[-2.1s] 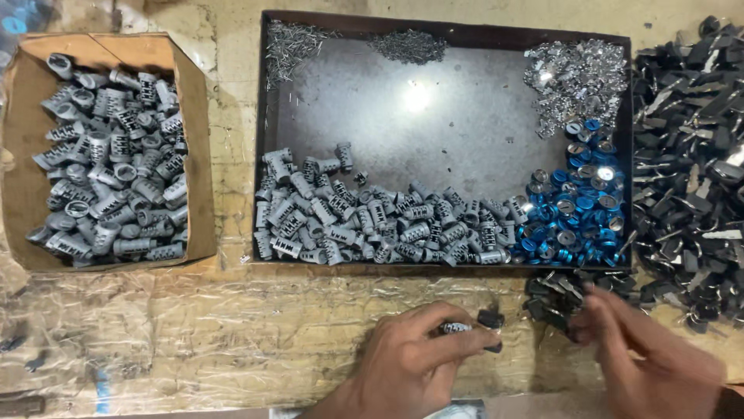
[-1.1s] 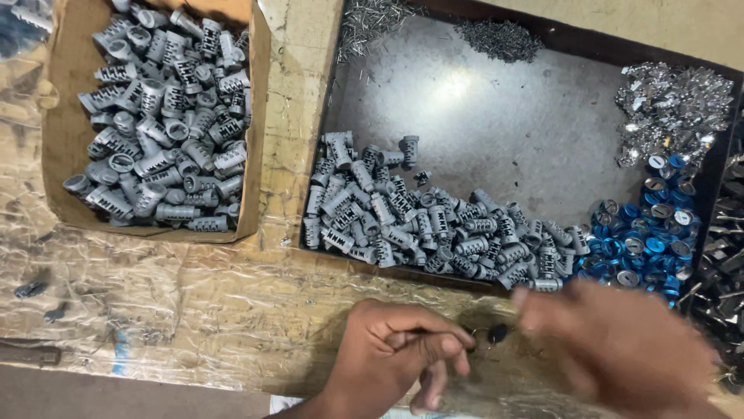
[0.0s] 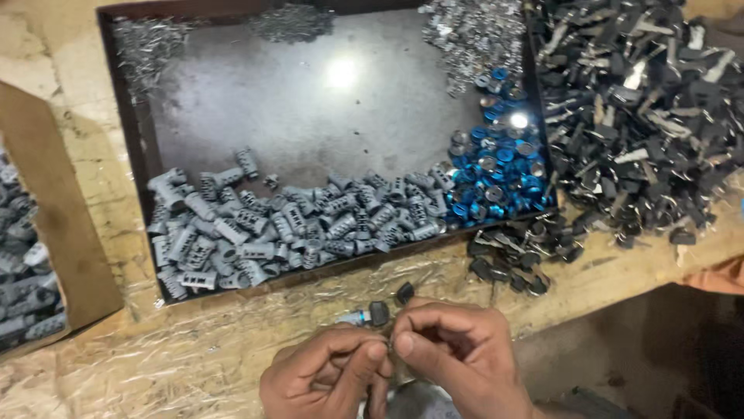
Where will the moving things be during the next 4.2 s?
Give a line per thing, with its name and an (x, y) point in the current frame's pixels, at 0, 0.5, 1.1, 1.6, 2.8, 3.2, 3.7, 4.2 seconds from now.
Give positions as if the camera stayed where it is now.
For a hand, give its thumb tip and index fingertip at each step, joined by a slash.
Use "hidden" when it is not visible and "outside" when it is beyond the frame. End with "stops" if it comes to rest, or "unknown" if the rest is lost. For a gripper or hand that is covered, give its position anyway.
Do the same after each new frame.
small silver metal plate: (388, 346) (371, 348) hidden hidden (425, 307) (415, 311) hidden hidden
left hand: (375, 343)/(381, 344) (358, 345)/(361, 348) (376, 305)/(380, 312) (381, 294)/(381, 298) (400, 315)/(413, 309) (395, 320)/(407, 314) (353, 294)/(363, 294) (337, 295)/(351, 304)
right hand: (408, 343)/(402, 350) (394, 346)/(384, 346) (436, 184)/(432, 175) (225, 84)/(196, 71) (434, 320)/(449, 322) (435, 319)/(444, 303) (349, 176)/(355, 166) (342, 160)/(334, 130)

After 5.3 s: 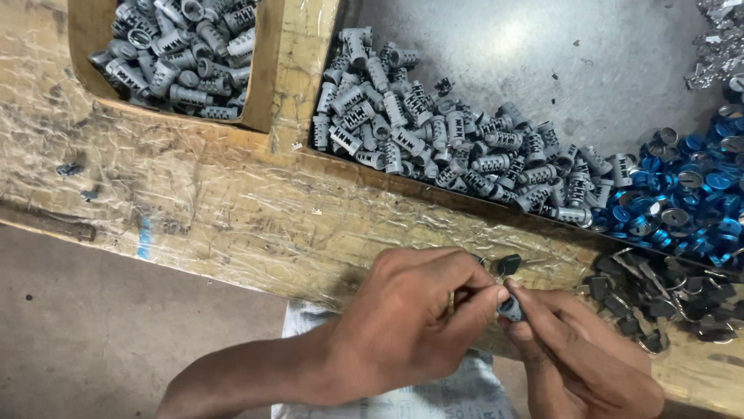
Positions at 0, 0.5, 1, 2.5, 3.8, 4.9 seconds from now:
grey lock cylinder with blue cap and black key inserted: (466, 264) (466, 264) (466, 264) (466, 264) (490, 287) hidden
black-headed key: (508, 265) (508, 265) (508, 265) (508, 265) (481, 309) hidden
grey slotted lock cylinder: (509, 307) (461, 285) (445, 281) (444, 378) (436, 292) hidden
left hand: (494, 296)/(485, 296) (455, 279)/(456, 270) (442, 272)/(442, 267) (464, 369)/(471, 353) (454, 294)/(453, 285) (457, 286)/(440, 309)
right hand: (515, 322)/(519, 290) (497, 298)/(503, 274) (638, 114)/(647, 125) (445, 377)/(463, 360) (483, 319)/(488, 329) (732, 60)/(738, 42)

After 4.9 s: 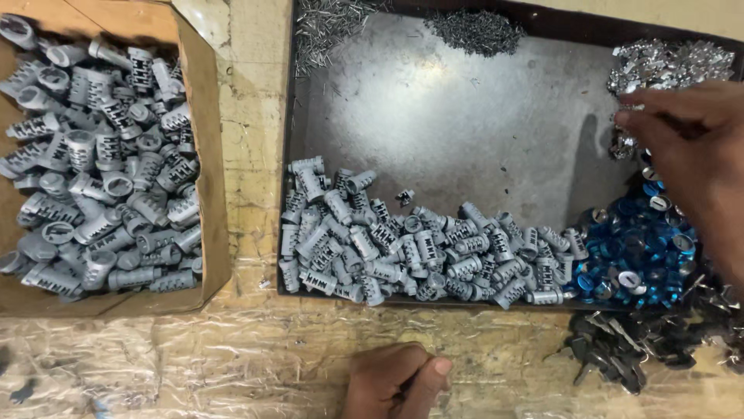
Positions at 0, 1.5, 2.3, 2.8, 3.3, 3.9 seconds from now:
small silver metal plate: (629, 108) hidden hidden hidden hidden (546, 311)
left hand: (445, 360)/(433, 383) (450, 342)/(450, 343) (437, 343)/(438, 350) (432, 341)/(433, 349) (440, 334)/(442, 344) (480, 345)/(484, 348)
right hand: (631, 112)/(632, 95) (519, 104)/(521, 93) (515, 105)/(514, 96) (518, 115)/(516, 100) (567, 216)/(564, 211) (560, 301)/(548, 300)

